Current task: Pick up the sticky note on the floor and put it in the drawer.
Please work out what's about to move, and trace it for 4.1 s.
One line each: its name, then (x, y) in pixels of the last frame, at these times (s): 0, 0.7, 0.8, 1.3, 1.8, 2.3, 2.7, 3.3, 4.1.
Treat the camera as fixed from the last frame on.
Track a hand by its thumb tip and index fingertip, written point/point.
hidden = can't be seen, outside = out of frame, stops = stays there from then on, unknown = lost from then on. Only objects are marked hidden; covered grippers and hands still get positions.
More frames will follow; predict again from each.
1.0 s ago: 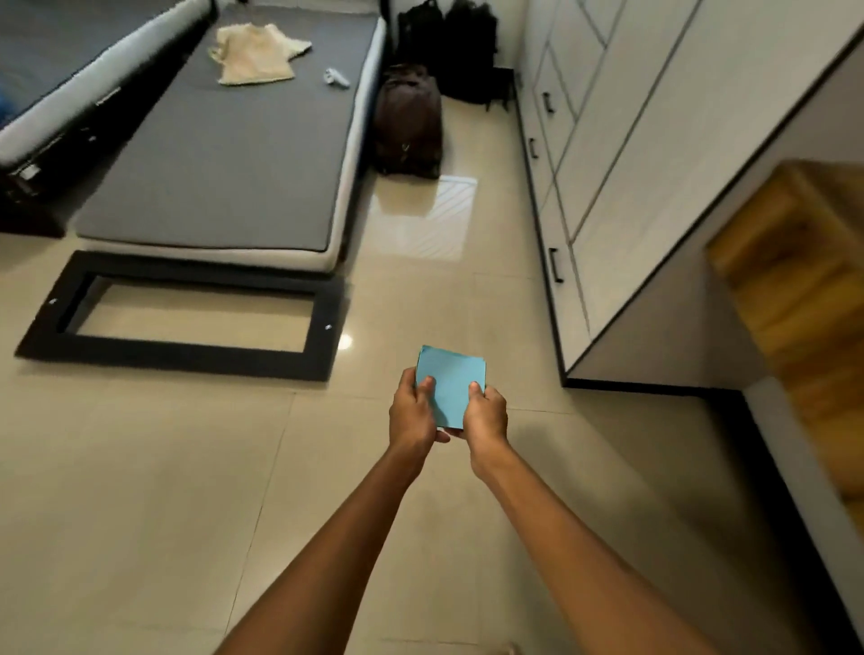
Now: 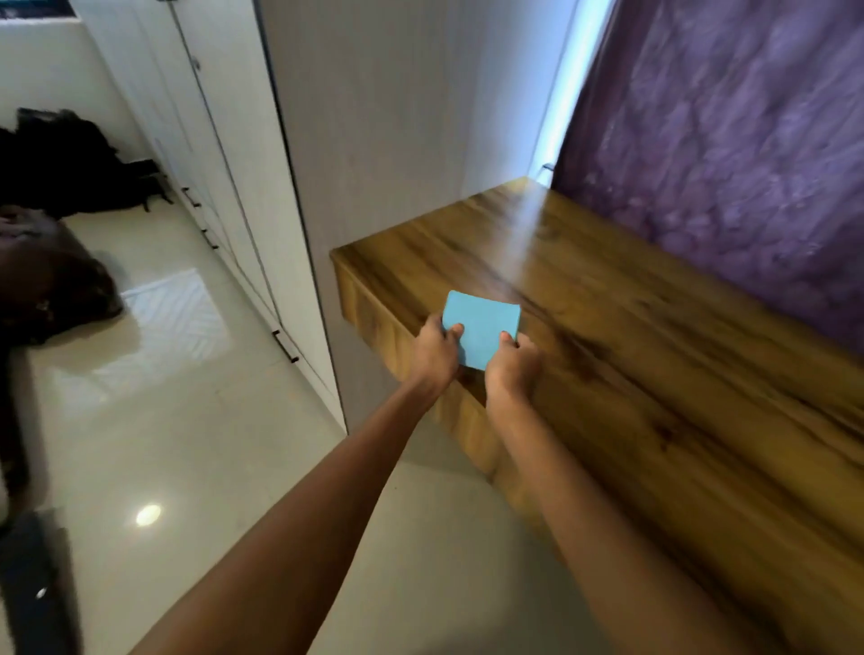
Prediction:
blue sticky note pad: (481, 328) (518, 343) (518, 343) (511, 342) stops
wooden desk drawer: (466, 425) (466, 425) (466, 425) (466, 425) (466, 425) (456, 425) (416, 446) (394, 475) (353, 543)
left hand: (456, 322)/(456, 321) (505, 342)/(491, 319) (504, 340)/(492, 317) (458, 321)/(447, 310) (404, 370)/(415, 397) (433, 368)/(395, 344) (405, 400)/(409, 394) (395, 392)/(387, 391) (500, 344)/(494, 319)
right hand: (507, 334)/(501, 338) (540, 346)/(551, 357) (540, 346)/(553, 353) (563, 392)/(546, 395) (505, 461)/(491, 464) (507, 474)/(495, 469) (475, 510)/(499, 567) (420, 431)/(427, 476) (533, 355)/(553, 363)

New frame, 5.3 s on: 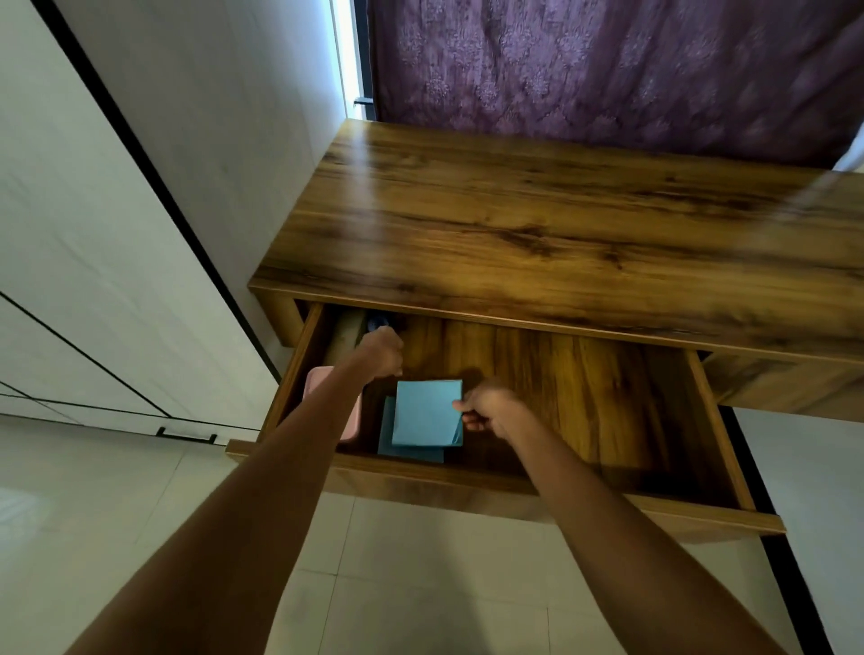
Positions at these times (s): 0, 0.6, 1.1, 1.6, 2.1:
blue sticky note pad: (428, 412) (416, 428) (416, 428) hidden hidden
wooden desk drawer: (493, 497) (493, 497) (488, 483) (485, 402) (489, 348)
left hand: (397, 363)/(399, 351) (447, 413)/(449, 409) (443, 472)/(462, 447) (448, 376)/(480, 297) (471, 314)/(481, 292)
right hand: (455, 410)/(457, 409) (469, 420)/(472, 412) (500, 484)/(489, 407) (491, 388)/(523, 304) (526, 362)/(526, 319)

